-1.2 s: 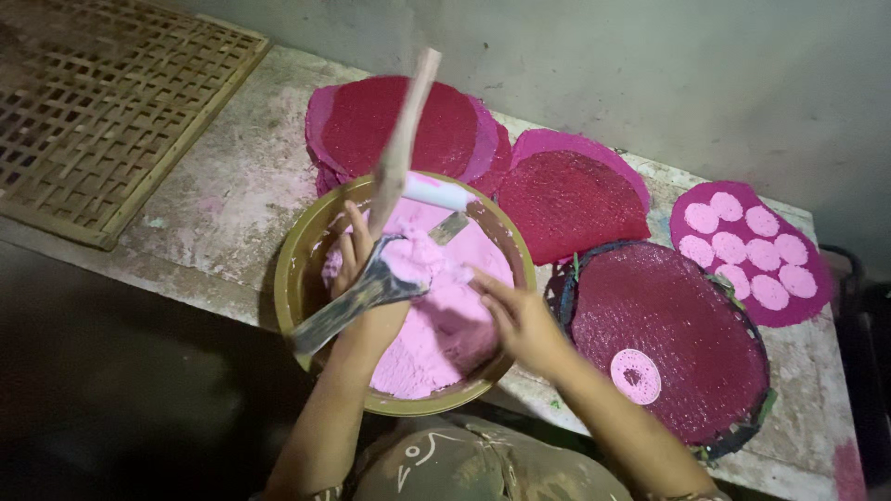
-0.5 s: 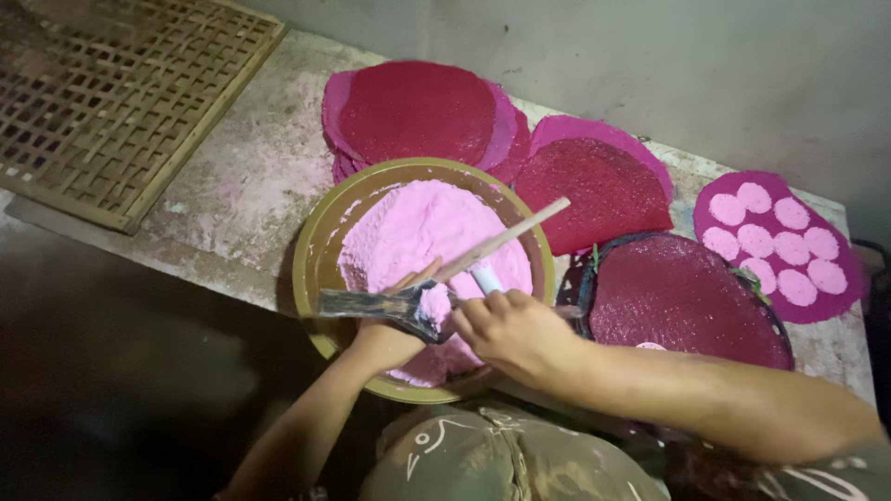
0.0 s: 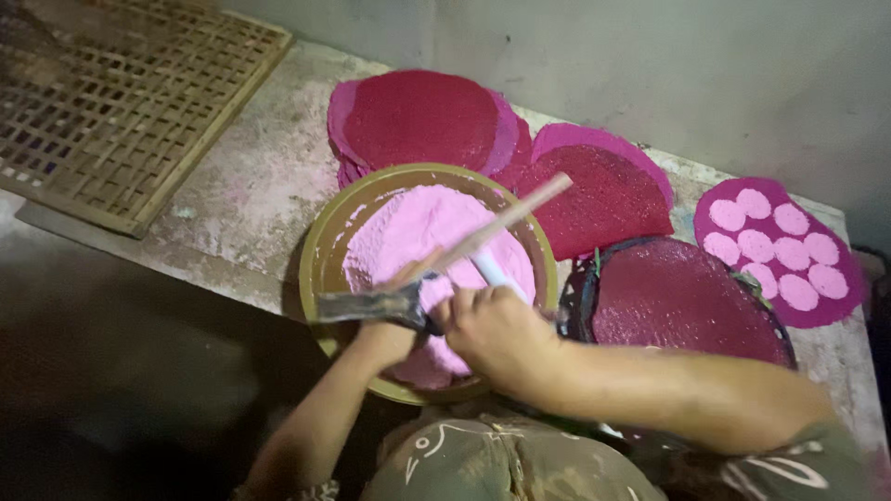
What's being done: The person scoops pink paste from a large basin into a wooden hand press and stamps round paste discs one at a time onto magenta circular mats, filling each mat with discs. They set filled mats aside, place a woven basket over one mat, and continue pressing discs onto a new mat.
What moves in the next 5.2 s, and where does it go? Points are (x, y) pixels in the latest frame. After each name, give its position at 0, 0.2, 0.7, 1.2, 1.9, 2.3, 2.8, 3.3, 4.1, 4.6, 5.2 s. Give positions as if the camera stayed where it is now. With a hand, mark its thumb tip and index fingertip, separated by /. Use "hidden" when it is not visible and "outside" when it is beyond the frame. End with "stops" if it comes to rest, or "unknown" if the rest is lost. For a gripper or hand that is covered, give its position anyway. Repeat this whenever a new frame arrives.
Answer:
wooden hand press with brass nozzle: (434, 284) (416, 284) (366, 244) (303, 229) (657, 420) (747, 435) (769, 413) (742, 394) (711, 376) (748, 379) (860, 448)
wooden-handled spatula: (463, 301) (459, 308) (429, 313) (421, 328) (427, 373) stops
white ring mold: (661, 375) (661, 375) (661, 375) (661, 375) (661, 375) (661, 375) (661, 375) (661, 375) (661, 375) (673, 395) (666, 395)
left hand: (435, 301)/(436, 251) (426, 302)/(420, 266) (396, 268)/(364, 226) (334, 254)/(327, 234) (639, 429)/(626, 401) (743, 460)/(738, 407) (688, 327)/(729, 278) (655, 292)/(679, 280) (641, 275)/(671, 288) (626, 400)/(633, 354) (627, 422)/(650, 379)
right hand: (476, 323)/(473, 307) (508, 332)/(493, 305) (463, 328)/(444, 294) (447, 349)/(428, 319) (779, 474)/(785, 428) (859, 500)/(872, 415) (839, 472)/(743, 463) (818, 428)/(760, 450) (780, 428)/(737, 441) (816, 457)/(750, 428) outside/(783, 453)

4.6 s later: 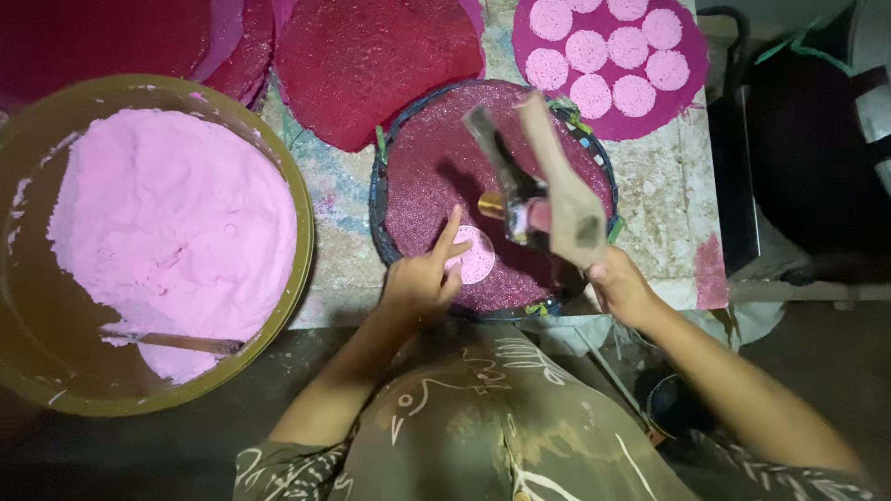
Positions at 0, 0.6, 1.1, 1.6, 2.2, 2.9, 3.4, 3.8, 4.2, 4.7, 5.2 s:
wooden hand press with brass nozzle: (546, 209) (643, 243) (650, 246) (640, 244) (622, 250) (487, 233) (457, 214) (444, 191) (456, 203) (449, 186) (543, 207)
white ring mold: (468, 255) (465, 256) (444, 215) (428, 209) (439, 226) stops
left hand: (447, 266)/(445, 217) (454, 286)/(462, 238) (452, 248)/(406, 168) (428, 230)/(400, 178) (440, 243)/(425, 194) (352, 144)/(390, 126) (346, 137)/(351, 137) (326, 99)/(341, 110) (343, 119)/(359, 125) (328, 93)/(355, 100) (444, 255)/(435, 177)
right hand: (597, 270)/(559, 254) (658, 316)/(592, 266) (665, 322)/(599, 263) (654, 319)/(594, 264) (634, 323)/(590, 270) (542, 242)/(525, 282) (499, 230)/(526, 275) (484, 221)/(491, 209) (492, 221)/(514, 248) (490, 215)/(495, 202) (592, 283)/(549, 250)

